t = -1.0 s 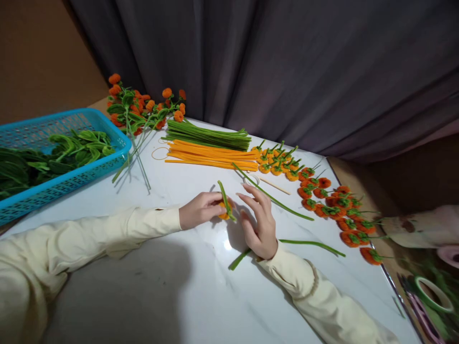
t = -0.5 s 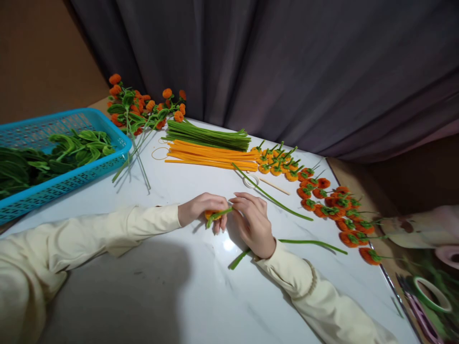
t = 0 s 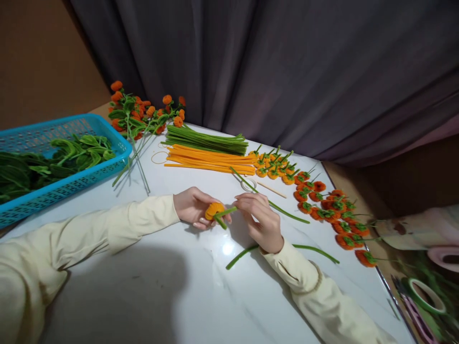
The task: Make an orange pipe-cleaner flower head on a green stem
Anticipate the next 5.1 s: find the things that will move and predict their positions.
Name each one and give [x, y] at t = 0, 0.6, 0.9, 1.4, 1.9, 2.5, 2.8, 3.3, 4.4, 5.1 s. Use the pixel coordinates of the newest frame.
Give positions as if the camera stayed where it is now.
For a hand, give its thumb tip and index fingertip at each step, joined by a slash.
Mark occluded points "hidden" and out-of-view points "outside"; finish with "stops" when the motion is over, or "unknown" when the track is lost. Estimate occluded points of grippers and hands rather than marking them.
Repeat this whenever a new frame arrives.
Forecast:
orange pipe-cleaner flower head with green stem: [216, 211] [224, 209] [223, 203] [225, 203] [220, 206] [220, 218] [219, 218] [215, 205] [218, 214] [220, 222]
long curved green pipe cleaner: [284, 245] [284, 245] [284, 245] [284, 245] [284, 245] [284, 245] [294, 241] [300, 240] stops
left hand: [219, 200]/[227, 220] [232, 205]/[227, 205] [226, 197]/[227, 197] [225, 196]/[232, 192] [225, 197]/[239, 200] [234, 209]/[236, 222] [233, 209]/[221, 225] [226, 194]/[225, 203] [227, 198]/[222, 216] [230, 208]/[221, 220]
right hand: [244, 209]/[234, 209] [240, 226]/[235, 231] [229, 218]/[227, 227] [242, 208]/[237, 206] [240, 208]/[238, 210] [227, 216]/[231, 223] [242, 224]/[230, 226] [233, 206]/[226, 222] [216, 220]/[216, 236] [223, 227]/[216, 226]

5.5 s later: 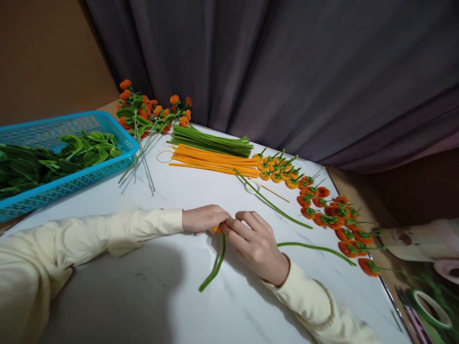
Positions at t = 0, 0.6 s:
orange pipe-cleaner flower head with green stem: [218, 228] [230, 209]
left hand: [231, 217]/[221, 227] [233, 215]/[239, 208]
right hand: [231, 229]/[226, 237] [244, 216]/[233, 215]

